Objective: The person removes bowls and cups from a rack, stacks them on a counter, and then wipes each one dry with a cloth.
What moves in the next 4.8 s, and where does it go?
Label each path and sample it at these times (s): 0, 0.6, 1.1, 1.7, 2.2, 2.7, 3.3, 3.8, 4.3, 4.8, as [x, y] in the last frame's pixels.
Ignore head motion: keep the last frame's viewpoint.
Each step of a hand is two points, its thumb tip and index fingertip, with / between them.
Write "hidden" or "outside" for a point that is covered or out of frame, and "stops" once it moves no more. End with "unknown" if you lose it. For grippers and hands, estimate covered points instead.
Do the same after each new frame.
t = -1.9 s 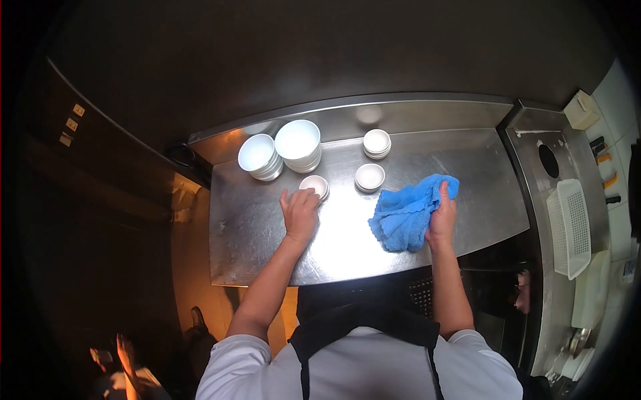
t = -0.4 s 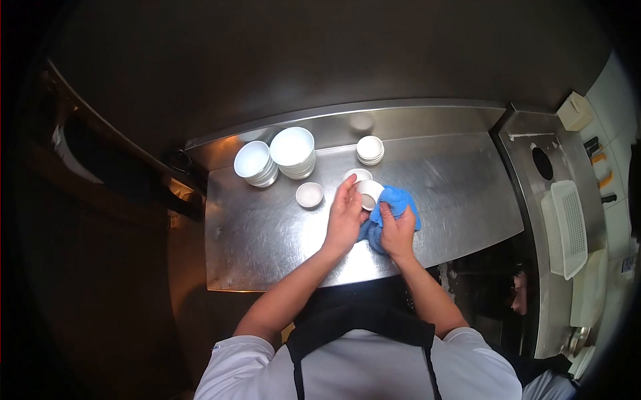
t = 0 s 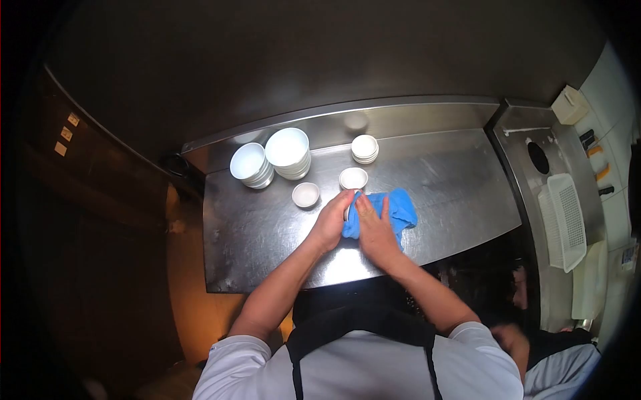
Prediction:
blue cloth: [386, 212] [386, 216] [383, 216] [387, 214] [387, 213] [383, 220] [410, 206] [409, 207] [396, 204] [385, 210]
small white cup: [350, 207] [349, 198] [339, 213] [348, 203] [365, 194] [365, 204] [305, 192] stops
left hand: [344, 191]/[362, 191] [341, 195]/[353, 187] [332, 195]/[351, 201] [339, 194]/[356, 199] [363, 204]/[365, 203] [364, 215]/[365, 215] [308, 208]/[307, 201] [357, 191]/[358, 181] [374, 207]/[373, 206] [340, 199]/[352, 191]
right hand: [360, 230]/[354, 204] [353, 230]/[352, 210] [351, 234]/[343, 215] [363, 223]/[357, 206] [380, 199]/[376, 195] [376, 194]/[374, 198] [468, 178]/[448, 164] [464, 183]/[435, 175] [375, 200]/[378, 187] [349, 217]/[351, 205]

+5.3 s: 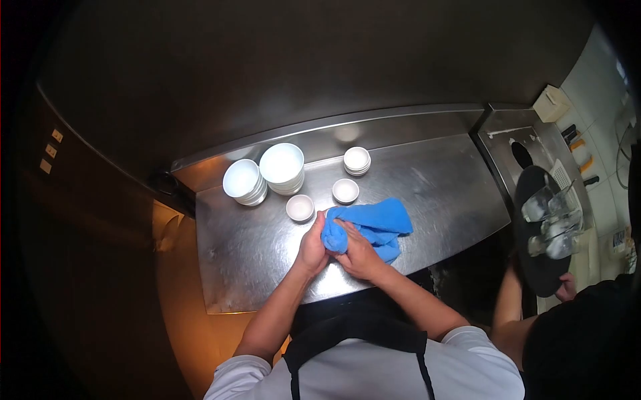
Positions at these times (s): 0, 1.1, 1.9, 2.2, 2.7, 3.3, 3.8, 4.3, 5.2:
blue cloth: [373, 226] [341, 236] [339, 244] [355, 237] [385, 207] [397, 208] [356, 217] [328, 226] [308, 231]
small white cup: hidden [308, 239] [295, 204] [298, 204] [252, 216] stops
small white cup: [346, 191] [346, 191] [346, 191] [346, 191] [346, 191] [331, 204] [303, 220] [295, 226] [278, 238]
left hand: [318, 213]/[342, 212] [296, 241]/[304, 237] [294, 223]/[299, 216] [295, 222]/[302, 212] [265, 230]/[262, 217] [339, 213]/[327, 188] [312, 232]/[306, 216] [306, 239]/[308, 227] [264, 233]/[282, 224]
right hand: [331, 248]/[331, 228] [323, 235]/[321, 228] [372, 213]/[359, 214] [391, 204]/[383, 204] [427, 170]/[417, 169] [434, 173]/[424, 173] [340, 208]/[341, 203] [299, 239]/[303, 221] [280, 261]/[279, 244]

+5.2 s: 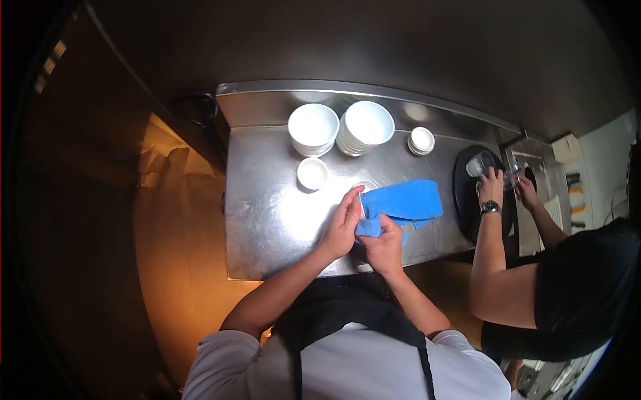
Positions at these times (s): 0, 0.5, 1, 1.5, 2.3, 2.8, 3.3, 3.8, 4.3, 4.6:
blue cloth: [400, 205] [405, 211] [424, 210] [422, 222] [425, 217] [418, 218] [416, 210] [415, 209] [419, 209] [422, 210]
small white cup: [361, 206] [370, 200] [405, 196] [324, 174] stops
small white cup: [366, 188] [366, 188] [366, 188] [366, 188] [381, 195] [390, 197] [372, 197] hidden hidden hidden
left hand: [354, 199]/[364, 191] [359, 192]/[370, 193] [400, 217]/[404, 209] [331, 195]/[335, 188] [378, 202]/[379, 197] [381, 201]/[383, 193] [359, 190]/[377, 184] [362, 185]/[380, 195] [367, 193]/[376, 195] [368, 192]/[377, 198]
right hand: [358, 231]/[360, 213] [379, 219]/[379, 214] [418, 203]/[411, 187] [449, 190]/[434, 192] [438, 207]/[443, 191] [415, 196]/[399, 199] [382, 230]/[375, 207] [376, 222]/[376, 209] [375, 216]/[377, 209] [379, 211]/[381, 204]

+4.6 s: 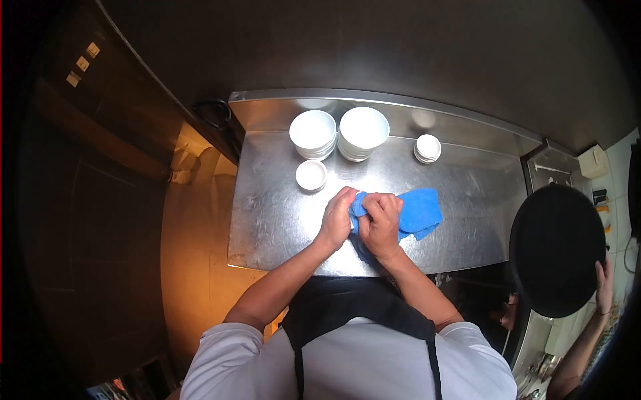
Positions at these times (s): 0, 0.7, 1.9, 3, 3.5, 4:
blue cloth: [407, 214] [391, 222] [412, 218] [466, 225] [432, 207] [421, 203]
small white cup: hidden [363, 211] [311, 174] stops
stack of small white cups: [428, 149] [428, 149] [428, 149] [408, 176] [394, 185] [382, 195]
left hand: [351, 192]/[362, 199] [355, 192]/[364, 198] [321, 193]/[321, 179] [417, 189]/[403, 163] [408, 189]/[391, 165] [375, 191]/[384, 175]
right hand: [363, 213]/[362, 205] [388, 203]/[387, 198] [450, 195]/[435, 189] [497, 233]/[489, 216] [443, 204]/[434, 190] [396, 201]/[392, 183]

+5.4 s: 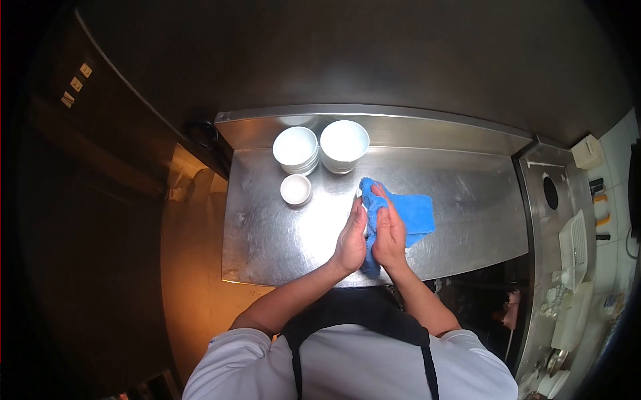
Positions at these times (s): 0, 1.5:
blue cloth: [402, 217] [388, 223]
stack of small white cups: [362, 212] [370, 191]
left hand: [355, 207]/[369, 191] [347, 210]/[363, 208]
right hand: [375, 212]/[373, 190] [350, 250]/[353, 227]

